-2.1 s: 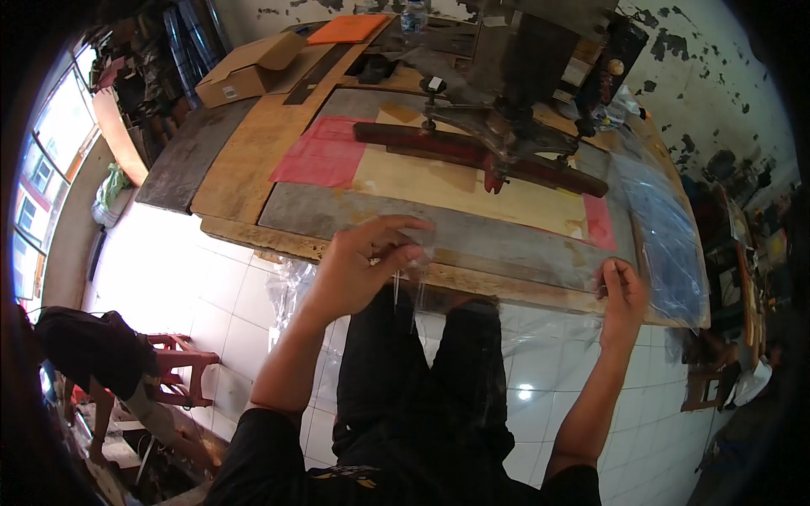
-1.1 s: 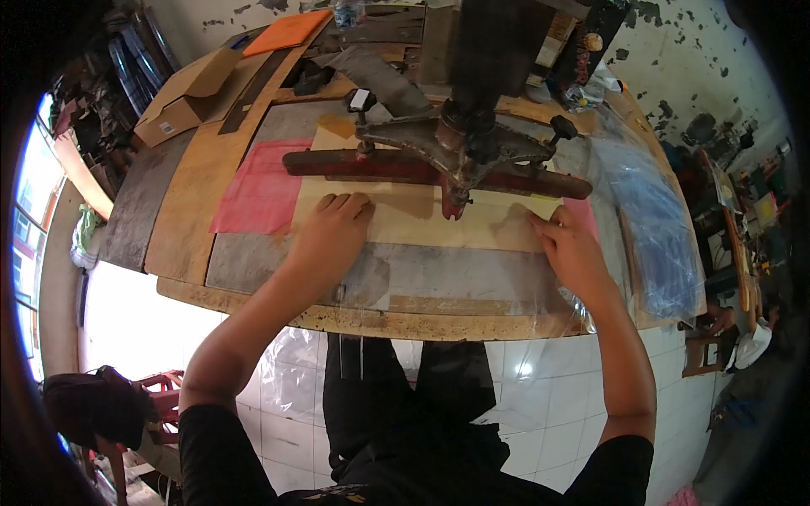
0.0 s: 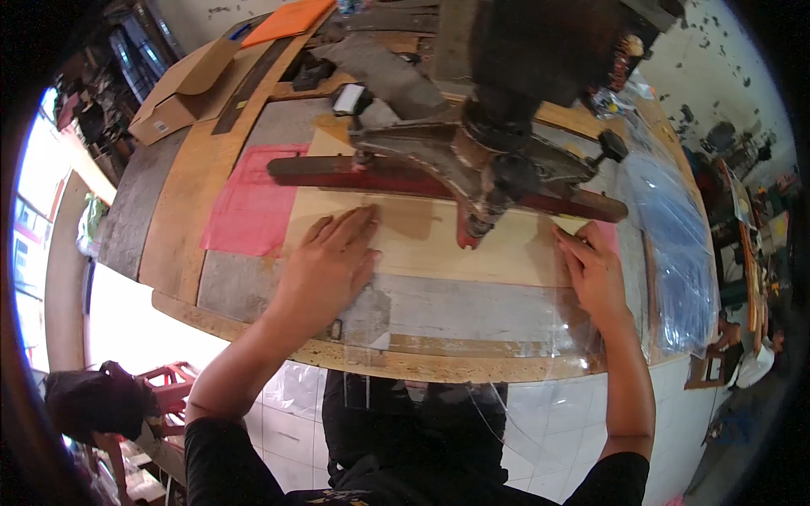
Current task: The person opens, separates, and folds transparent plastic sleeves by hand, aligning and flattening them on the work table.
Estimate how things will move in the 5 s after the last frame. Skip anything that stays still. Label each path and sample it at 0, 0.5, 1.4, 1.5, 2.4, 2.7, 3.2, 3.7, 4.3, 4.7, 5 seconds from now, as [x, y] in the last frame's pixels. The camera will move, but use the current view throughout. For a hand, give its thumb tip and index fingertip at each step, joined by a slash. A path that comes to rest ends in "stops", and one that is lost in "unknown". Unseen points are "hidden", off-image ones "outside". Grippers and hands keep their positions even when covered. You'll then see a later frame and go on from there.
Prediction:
left hand: [373, 257]/[374, 222] [372, 257]/[370, 220] [373, 253]/[371, 221] [374, 253]/[372, 222] [357, 259]/[366, 232] [360, 256]/[364, 234] [355, 261]/[358, 233] [356, 262]/[357, 231] [355, 258]/[355, 233] [353, 258]/[356, 238] [322, 299]/[323, 276]
right hand: [565, 252]/[556, 232] [564, 248]/[555, 229] [571, 248]/[560, 228] [572, 245]/[560, 228] [567, 251]/[558, 230] [565, 250]/[556, 230] [566, 249]/[558, 227] [565, 249]/[557, 230] [565, 251]/[559, 231] [575, 262]/[568, 242] [622, 321]/[618, 304]

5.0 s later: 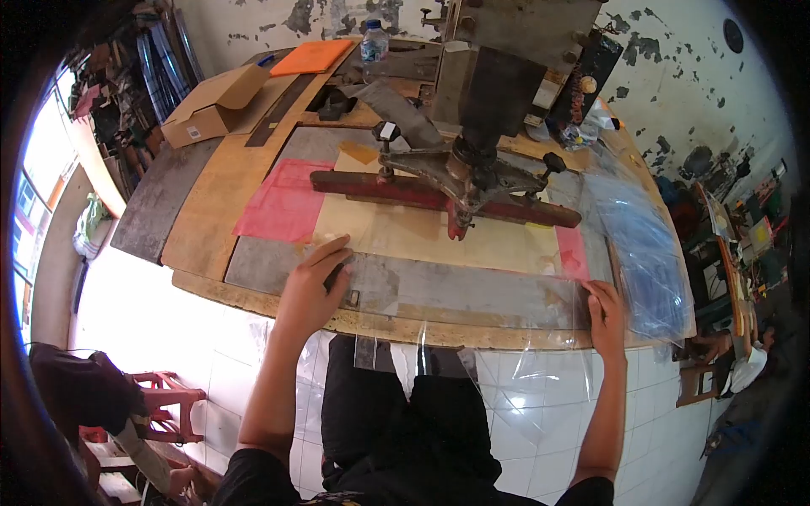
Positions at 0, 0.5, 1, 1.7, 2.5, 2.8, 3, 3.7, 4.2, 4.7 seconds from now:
transparent plastic sleeve: [466, 276] [467, 279] [467, 279] [469, 280] [467, 281] [463, 282] [461, 285] [504, 322] [462, 319] [458, 291]
left hand: [346, 270]/[349, 253] [343, 268]/[346, 255] [342, 267]/[345, 255] [342, 266]/[346, 256] [338, 268]/[342, 257] [336, 270]/[338, 259] [336, 273]/[336, 262] [396, 286]/[396, 271] [377, 270]/[377, 245] [376, 231]/[380, 215]
right hand: [588, 299]/[583, 287] [604, 297]/[604, 286] [605, 298]/[605, 289] [605, 298]/[605, 289] [597, 302]/[597, 290] [562, 280]/[568, 254] [548, 272]/[551, 247] [604, 347]/[629, 321] [557, 313]/[552, 278] [548, 278]/[537, 242]

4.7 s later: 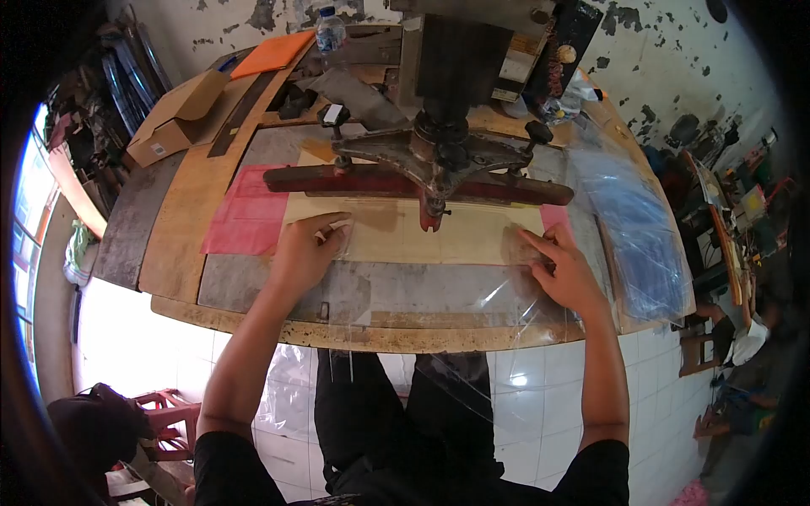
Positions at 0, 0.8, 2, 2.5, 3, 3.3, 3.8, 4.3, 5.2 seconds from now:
transparent plastic sleeve: [437, 291] [435, 282] [431, 285] [442, 282] [446, 283] [445, 283] [444, 284] [444, 286] [483, 333]
left hand: [342, 233]/[344, 216] [347, 225]/[346, 214] [346, 227]/[349, 213] [343, 274]/[346, 253] [341, 284]/[339, 263] [339, 285]/[338, 270] [336, 286]/[337, 273] [338, 293]/[336, 280] [362, 310]/[340, 278]
right hand: [535, 268]/[521, 230] [537, 262]/[522, 226] [539, 262]/[523, 227] [543, 284]/[551, 250] [543, 286]/[556, 254] [543, 285]/[555, 254] [542, 285]/[555, 255] [542, 286]/[556, 254] [613, 350]/[626, 331]

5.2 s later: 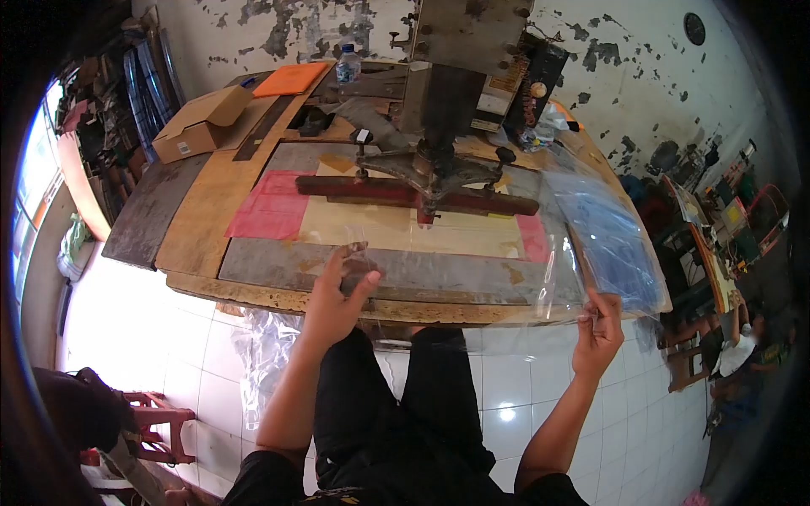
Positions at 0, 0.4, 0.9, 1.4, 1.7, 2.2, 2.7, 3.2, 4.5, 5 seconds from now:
transparent plastic sleeve: [468, 291] [448, 280] [428, 291] [427, 311] [418, 313] [410, 324] [421, 312] [380, 329] [412, 342] [422, 376]
left hand: [373, 276]/[356, 252] [322, 272]/[318, 249] [450, 376]/[453, 352] [472, 368]/[478, 296] [467, 362]/[460, 285] [423, 346]/[419, 289] [382, 316]/[355, 259] [418, 346]/[415, 339] [337, 301]/[328, 306] [406, 347]/[409, 335]
right hand: [579, 309]/[587, 291] [585, 308]/[596, 289] [525, 327]/[543, 307] [513, 357]/[530, 340] [527, 352]/[535, 345] [549, 353]/[551, 344] [562, 335]/[567, 320] [461, 399]/[462, 339] [500, 387]/[504, 379] [424, 364]/[429, 315]

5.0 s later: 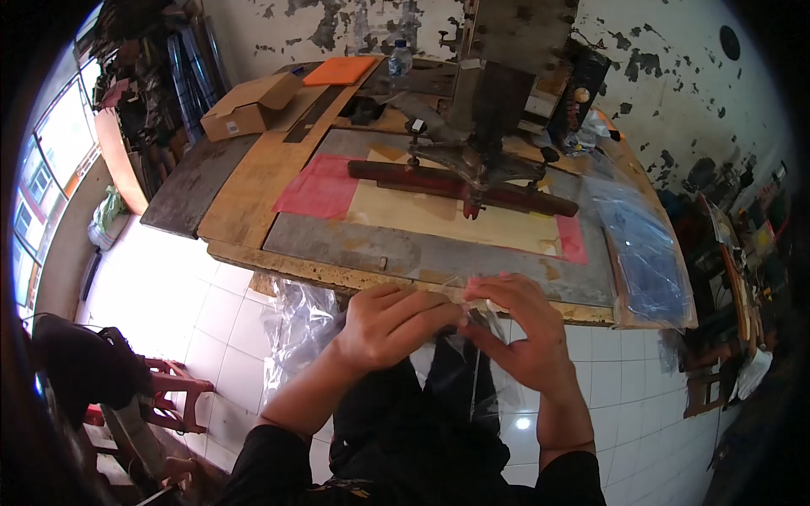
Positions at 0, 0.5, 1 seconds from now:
transparent plastic sleeve: [462, 348] [470, 358] [483, 347]
left hand: [449, 319]/[455, 305] [477, 306]/[476, 291] [447, 304]/[439, 296]
right hand: [464, 338]/[474, 289] [486, 306]/[486, 286] [513, 280]/[511, 279]

